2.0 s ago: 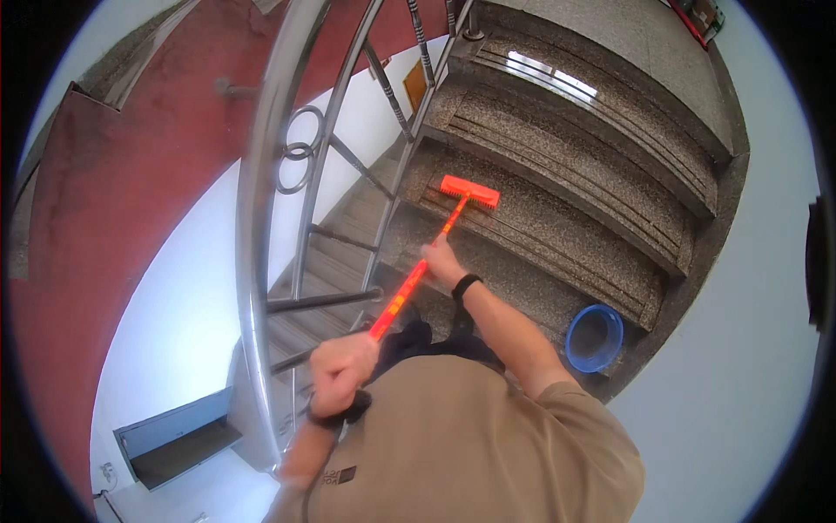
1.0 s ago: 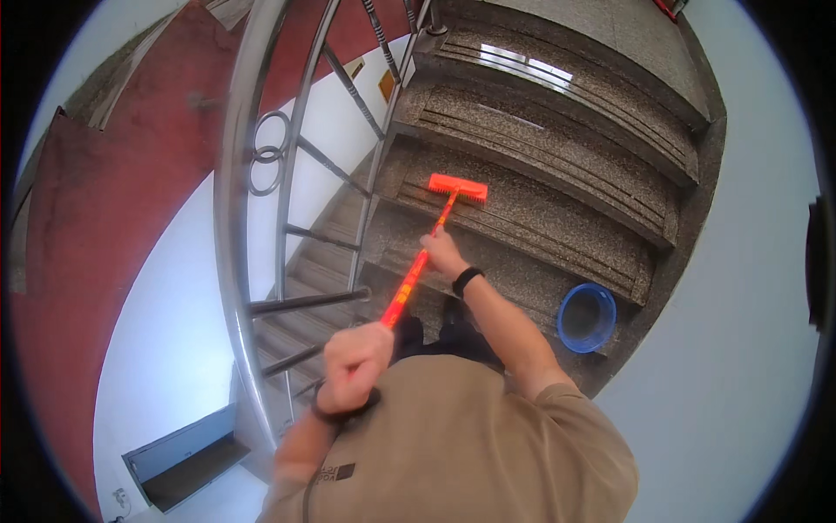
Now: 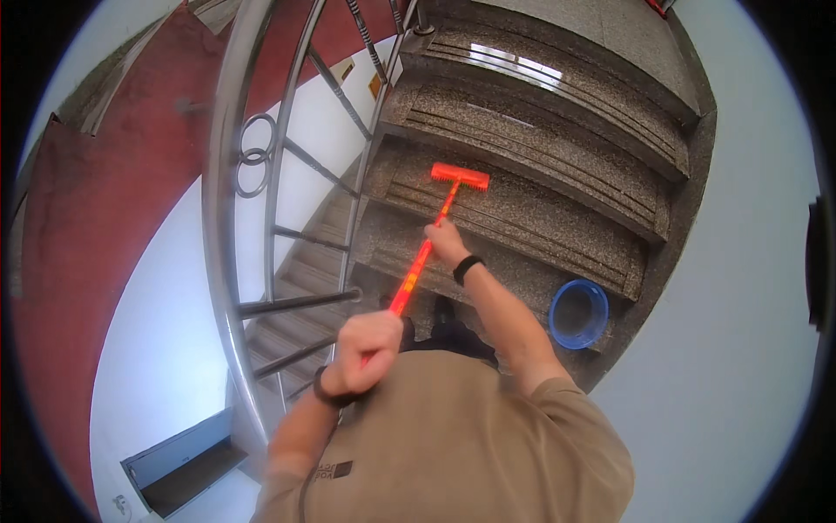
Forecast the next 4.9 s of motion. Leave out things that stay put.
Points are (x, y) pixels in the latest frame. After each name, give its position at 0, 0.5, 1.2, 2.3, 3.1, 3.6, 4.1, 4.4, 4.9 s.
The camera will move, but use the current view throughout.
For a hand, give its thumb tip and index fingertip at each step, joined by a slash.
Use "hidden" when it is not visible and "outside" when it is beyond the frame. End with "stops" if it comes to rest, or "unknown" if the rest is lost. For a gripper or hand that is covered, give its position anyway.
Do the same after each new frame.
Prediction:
long-handled orange-red scrub brush: (425, 251) (424, 266) (442, 238) (460, 267) (491, 316) (486, 279) (481, 308) (497, 264) (492, 311)
left hand: (388, 352)/(382, 359) (382, 383)/(372, 388) (431, 347)/(411, 338) (466, 276)/(468, 261) (483, 341)/(472, 326) (476, 286)/(473, 276) (471, 326)/(467, 314) (487, 276)/(487, 268) (480, 330)/(477, 319)
right hand: (425, 229)/(429, 233) (418, 252)/(424, 248) (444, 218)/(448, 216) (423, 379)/(441, 347) (473, 452)/(468, 448) (467, 391)/(458, 386) (445, 441)/(436, 437) (473, 368)/(463, 361) (457, 448)/(450, 441)

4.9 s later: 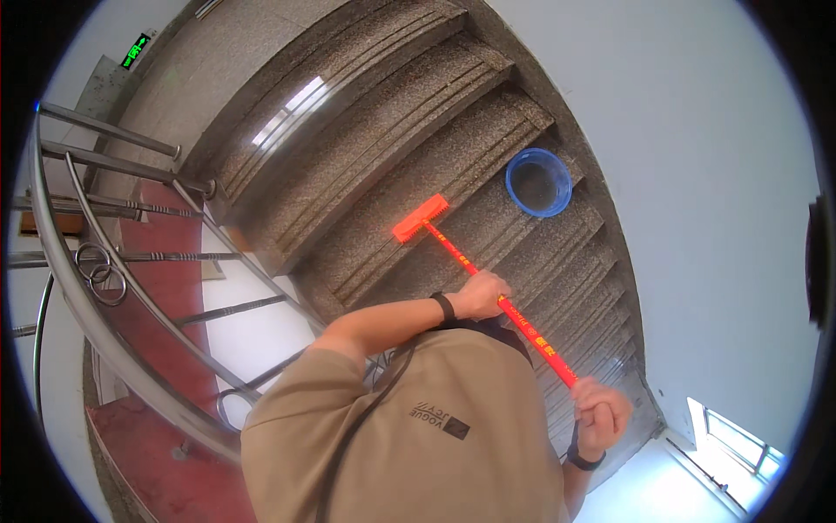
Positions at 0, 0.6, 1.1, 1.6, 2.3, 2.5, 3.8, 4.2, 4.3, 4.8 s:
long-handled orange-red scrub brush: (494, 292) (462, 249) (486, 268) (481, 256) (461, 243) (464, 262) (545, 253) (522, 221) (518, 216) (584, 250)
left hand: (506, 301)/(495, 298) (502, 304)/(512, 290) outside/(562, 518) outside (499, 278)/(523, 261) (465, 271)/(466, 262) (526, 262)/(517, 260) (497, 224)/(490, 222) (486, 220)/(482, 216) (556, 263)/(556, 244)
right hand: (593, 402)/(582, 406) (562, 341)/(548, 345) (606, 366)/(593, 374) (593, 334)/(577, 338) (557, 333)/(544, 337) (560, 356)/(547, 361) (653, 335)/(641, 340) (611, 291)/(603, 295) (606, 280)/(598, 284) (671, 321)/(665, 323)

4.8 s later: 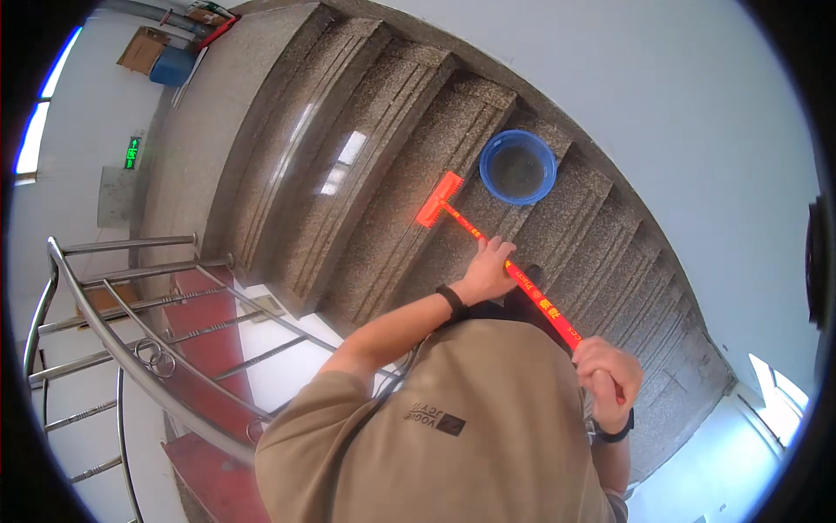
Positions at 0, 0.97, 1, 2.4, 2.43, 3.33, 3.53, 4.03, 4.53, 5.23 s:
long-handled orange-red scrub brush: (511, 268) (525, 249) (526, 249) (501, 164) (503, 165) (527, 139) (554, 144) (559, 135) (571, 130) (540, 107)
left hand: (516, 272)/(511, 251) (520, 251)/(508, 237) (519, 251)/(507, 237) (498, 180)/(492, 170) (500, 180)/(493, 170) (526, 158)/(520, 149) (556, 164)/(549, 155) (562, 153)/(552, 142) (591, 161)/(580, 143) (558, 137)/(544, 123)
right hand: (593, 365)/(583, 369) (600, 326)/(588, 334) (600, 325)/(588, 333) (580, 213)/(567, 216) (583, 212)/(570, 216) (622, 167)/(611, 173) (666, 181)/(653, 185) (664, 161)/(654, 167) (687, 162)/(675, 165) (633, 137)/(623, 142)

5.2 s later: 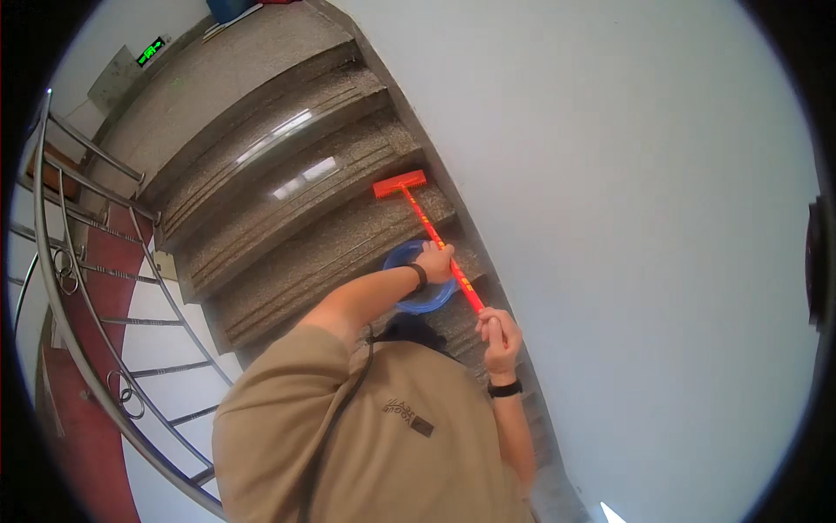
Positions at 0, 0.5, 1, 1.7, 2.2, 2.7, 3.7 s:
long-handled orange-red scrub brush: (441, 247) (470, 284) (448, 262) (446, 264) (444, 275) (460, 317) (460, 332)
left hand: (453, 273)/(449, 256) (473, 311)/(473, 294) (438, 263)/(439, 249) (439, 267)/(438, 255) (445, 275)/(440, 270) (468, 330)/(462, 323) (470, 339)/(468, 346)
right hand: (493, 317)/(482, 317) (529, 368)/(515, 368) (469, 321)/(462, 317) (464, 332)/(459, 327) (466, 350)/(459, 347) (491, 417)/(485, 415) (511, 437)/(505, 405)

